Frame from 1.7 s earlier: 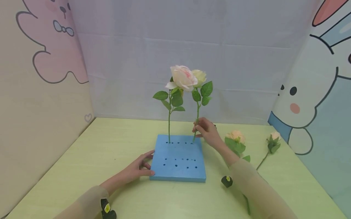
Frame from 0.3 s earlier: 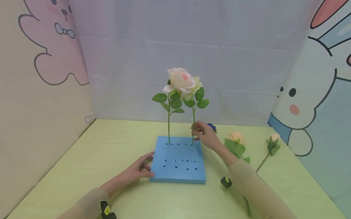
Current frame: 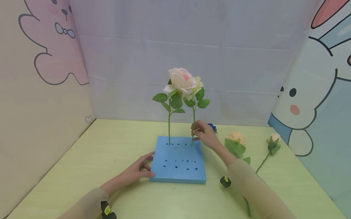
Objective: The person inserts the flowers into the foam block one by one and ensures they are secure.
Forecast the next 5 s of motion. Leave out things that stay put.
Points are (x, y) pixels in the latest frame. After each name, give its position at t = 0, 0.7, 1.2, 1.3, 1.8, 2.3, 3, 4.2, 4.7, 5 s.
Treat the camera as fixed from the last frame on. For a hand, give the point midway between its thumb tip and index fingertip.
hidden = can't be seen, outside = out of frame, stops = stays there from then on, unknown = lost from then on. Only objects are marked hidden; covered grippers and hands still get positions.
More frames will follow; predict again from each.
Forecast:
pale yellow rose: (194, 104) (193, 105) (192, 106) (192, 107) (196, 108) (199, 110) (200, 112) (192, 110) stops
right hand: (191, 130) (191, 132) (191, 133) (191, 134) (192, 135) (193, 136) (193, 137) (191, 136) (190, 136) (190, 133)

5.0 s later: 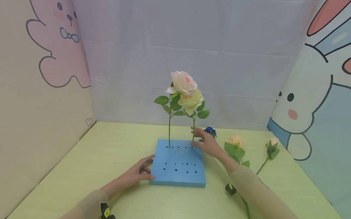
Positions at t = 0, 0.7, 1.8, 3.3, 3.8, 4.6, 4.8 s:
right hand: (190, 136) (196, 132) (212, 132) (229, 148) (232, 152) (237, 160) (238, 161)

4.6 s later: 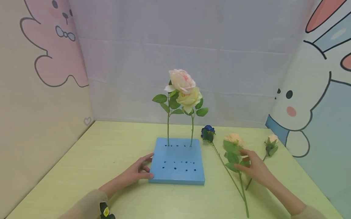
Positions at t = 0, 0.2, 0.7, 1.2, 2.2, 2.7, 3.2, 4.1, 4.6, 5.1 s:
small peach rosebud: (267, 155) (267, 155) (267, 155) (267, 155) (260, 154) stops
right hand: (236, 158) (237, 159) (241, 165) (241, 169) (235, 169) (233, 168) (233, 167) (237, 165) (241, 169) (240, 168)

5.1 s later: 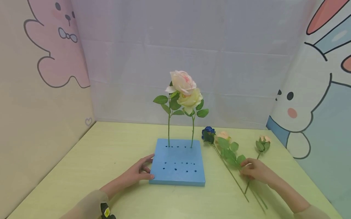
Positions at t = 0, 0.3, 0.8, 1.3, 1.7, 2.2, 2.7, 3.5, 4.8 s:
large peach rose with leafy stem: (237, 163) (238, 163) (236, 162) (235, 162) (234, 163) (236, 152) (238, 135) (237, 116) (220, 104)
right hand: (240, 169) (242, 168) (242, 171) (243, 175) (241, 175) (239, 170) (233, 158) (226, 147) (209, 146)

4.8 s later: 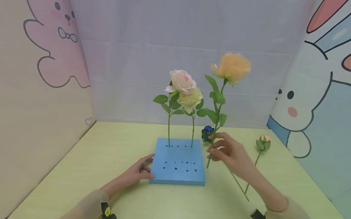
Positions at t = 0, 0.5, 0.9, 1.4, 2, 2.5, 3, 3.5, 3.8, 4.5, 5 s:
large peach rose with leafy stem: (220, 103) (208, 101) (200, 102) (188, 106) (175, 110) (169, 114) (167, 117) (167, 116) (165, 116) (163, 117) (161, 117)
right hand: (209, 145) (195, 145) (189, 145) (179, 143) (169, 143) (165, 146) (164, 147) stops

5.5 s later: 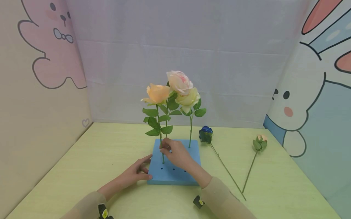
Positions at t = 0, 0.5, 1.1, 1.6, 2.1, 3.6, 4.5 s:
right hand: (160, 150) (160, 151) (159, 152) (159, 152) (160, 153) (168, 146) (185, 141)

